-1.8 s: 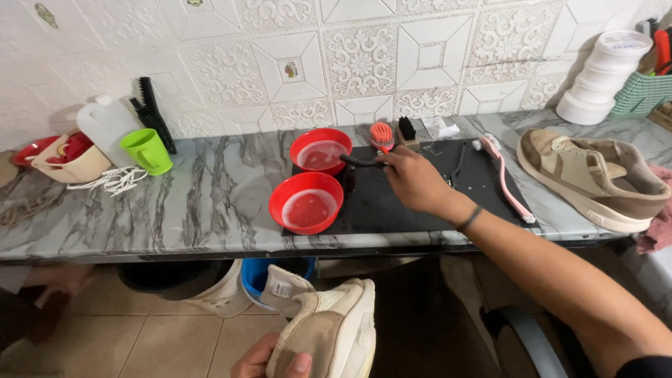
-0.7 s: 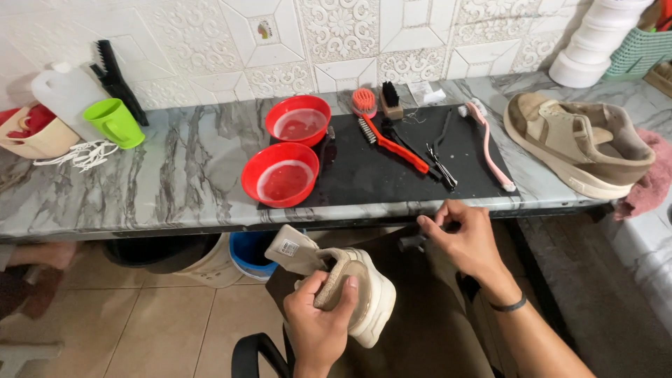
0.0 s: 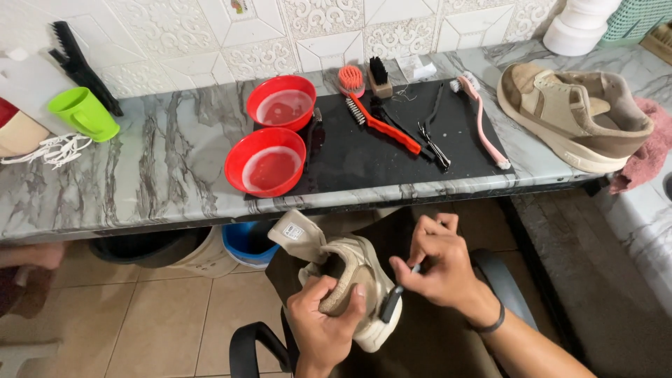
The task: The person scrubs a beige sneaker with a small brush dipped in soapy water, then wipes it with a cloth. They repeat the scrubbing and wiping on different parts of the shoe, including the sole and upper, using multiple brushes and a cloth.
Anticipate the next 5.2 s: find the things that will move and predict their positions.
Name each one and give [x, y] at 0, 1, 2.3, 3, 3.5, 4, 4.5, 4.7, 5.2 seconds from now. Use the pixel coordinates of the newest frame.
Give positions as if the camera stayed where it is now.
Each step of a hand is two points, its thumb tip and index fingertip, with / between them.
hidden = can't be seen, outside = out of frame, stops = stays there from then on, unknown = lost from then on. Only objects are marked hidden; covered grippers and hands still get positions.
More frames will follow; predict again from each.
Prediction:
beige sneaker: [349, 283] [339, 282] [343, 274] [342, 277] [367, 307] [327, 286] [328, 278] [319, 282] [326, 279]
small black brush: [398, 292] [393, 289] [402, 272] [397, 282] [353, 144] [293, 153] [407, 210] [422, 229] [388, 282]
left hand: [360, 282]/[341, 302] [354, 271]/[342, 299] [342, 272]/[335, 299] [336, 268]/[327, 300] [365, 333]/[351, 318] [358, 296]/[343, 294] [356, 283]/[343, 285] [326, 282]/[306, 279] [340, 272]/[323, 288]
right hand: [392, 251]/[423, 262] [398, 253]/[425, 265] [409, 239]/[437, 257] [398, 240]/[427, 255] [387, 149]/[370, 136] [324, 148]/[302, 142] [437, 214]/[419, 206] [428, 218]/[435, 226] [386, 239]/[415, 250]

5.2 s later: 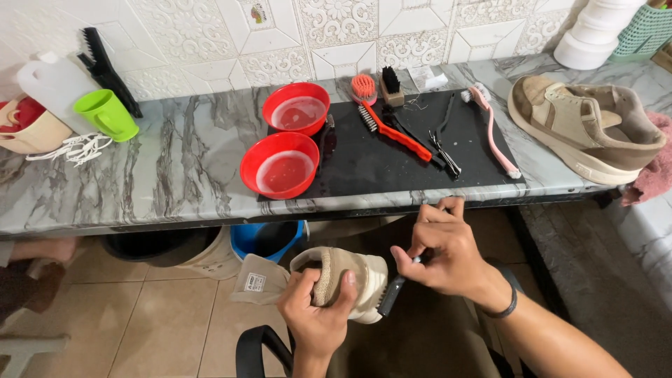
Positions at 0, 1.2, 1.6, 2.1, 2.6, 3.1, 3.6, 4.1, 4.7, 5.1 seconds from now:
beige sneaker: [336, 280] [351, 283] [348, 285] [339, 291] [338, 283] [342, 292] [354, 272] stops
small black brush: [397, 285] [403, 271] [405, 288] [403, 209] [323, 152] [306, 158] [419, 208] [399, 271] [421, 198] [399, 279]
left hand: [349, 274]/[333, 289] [376, 278]/[352, 295] [372, 282]/[348, 296] [354, 285]/[327, 305] [343, 276]/[325, 296] [331, 276]/[327, 279] [362, 252]/[346, 267] [373, 248]/[358, 262] stops
right hand: [396, 242]/[424, 254] [398, 233]/[428, 245] [407, 238]/[435, 253] [398, 180]/[427, 193] [348, 151]/[338, 144] [332, 152]/[319, 147] [409, 177]/[439, 183] [384, 230]/[422, 235] [415, 178]/[443, 191] [391, 245]/[426, 253]

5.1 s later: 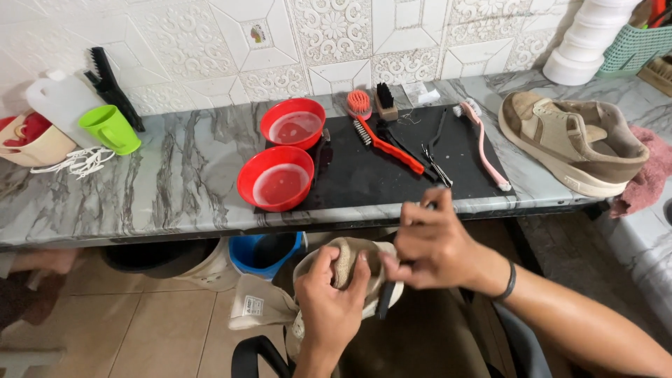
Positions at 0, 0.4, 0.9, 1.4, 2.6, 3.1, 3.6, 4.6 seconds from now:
beige sneaker: [344, 278] [339, 269] [356, 289] [372, 299] [373, 311] stops
small black brush: [387, 289] [409, 215] [368, 151] [296, 178] [386, 243] [386, 257] [389, 238] [382, 277]
left hand: [363, 254]/[349, 275] [350, 243]/[334, 261] [338, 233]/[333, 256] [354, 264]/[360, 270] [370, 276]/[371, 292] [371, 271]/[375, 287] [369, 265]/[356, 295] [357, 248]/[367, 261]
right hand: [380, 255]/[414, 262] [402, 194]/[430, 212] [385, 142]/[389, 143] [318, 175]/[303, 169] [366, 206]/[401, 207] [368, 222]/[400, 225] [374, 211]/[404, 214] [358, 248]/[386, 247]

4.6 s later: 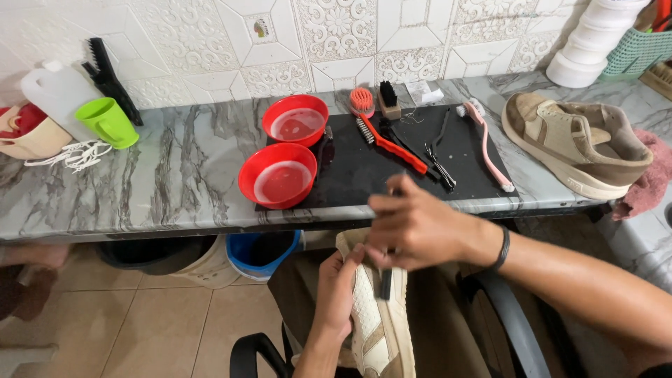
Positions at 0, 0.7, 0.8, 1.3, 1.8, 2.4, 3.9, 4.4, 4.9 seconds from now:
beige sneaker: [376, 310] [382, 314] [379, 315] [379, 309] [377, 309] [377, 309] [349, 302] [326, 303] [337, 305]
small black brush: [386, 273] [388, 255] [388, 296] [397, 248] [402, 242] [405, 243] [351, 157] [301, 174] [377, 205]
left hand: [360, 244]/[369, 257] [368, 248]/[358, 276] [367, 249]/[370, 275] [364, 250]/[355, 277] [363, 251]/[356, 275] [362, 250]/[359, 274] [308, 261]/[325, 251] [274, 266]/[301, 252] [287, 262]/[311, 248]
right hand: [363, 243]/[391, 242] [367, 231]/[383, 236] [362, 263]/[363, 268] [385, 223]/[410, 230] [390, 223]/[414, 230] [396, 224]/[420, 234] [374, 155]/[369, 151] [321, 169]/[312, 166] [373, 192]/[389, 195]

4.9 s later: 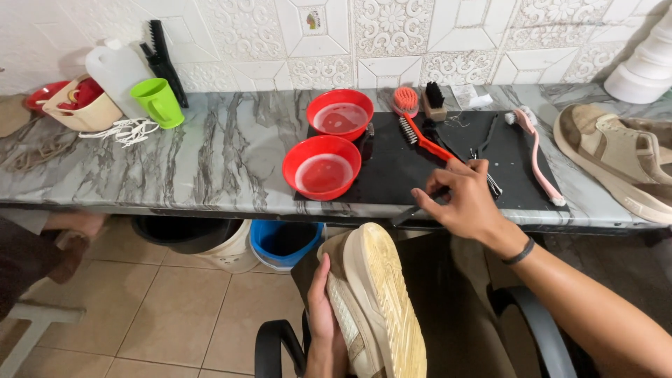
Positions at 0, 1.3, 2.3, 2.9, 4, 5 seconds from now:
beige sneaker: [372, 305] [388, 302] [378, 302] [361, 298] [340, 319] [356, 308]
small black brush: [418, 208] [425, 284] [447, 236] [400, 168] [389, 240] [396, 290]
left hand: [325, 256]/[348, 245] [360, 242]/[373, 239] [341, 246]/[353, 247] [313, 255]/[327, 254] [282, 286]/[300, 291] [305, 277]/[318, 292]
right hand: [416, 194]/[431, 199] [426, 245]/[456, 260] [447, 218]/[466, 237] [421, 174]/[416, 171] [403, 239]/[399, 236] [404, 287]/[402, 287]

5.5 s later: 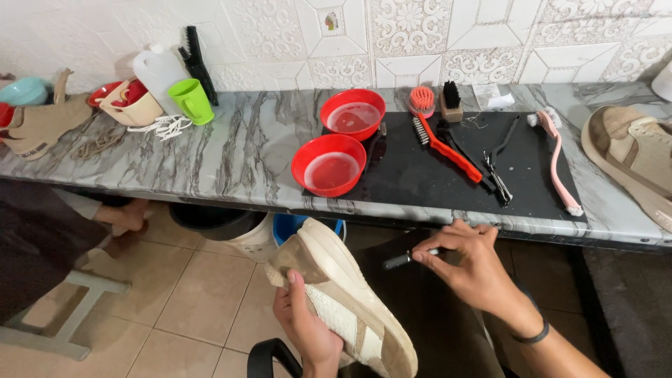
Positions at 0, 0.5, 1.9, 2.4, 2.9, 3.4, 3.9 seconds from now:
beige sneaker: [341, 302] [349, 298] [311, 290] [310, 288] [317, 284] [329, 285] [318, 282]
small black brush: [412, 257] [399, 274] [372, 294] [384, 295] [363, 286] [364, 284] [395, 291]
left hand: [293, 271]/[309, 268] [296, 266]/[310, 253] [271, 307]/[254, 280] [265, 295]/[254, 274] [276, 289]/[270, 268] [286, 283]/[290, 261] [267, 283]/[265, 262]
right hand: [413, 260]/[412, 260] [403, 274]/[402, 272] [373, 297]/[379, 304] [381, 299]/[391, 307] [367, 292]/[379, 301] [363, 290]/[377, 299] [394, 292]/[412, 298]

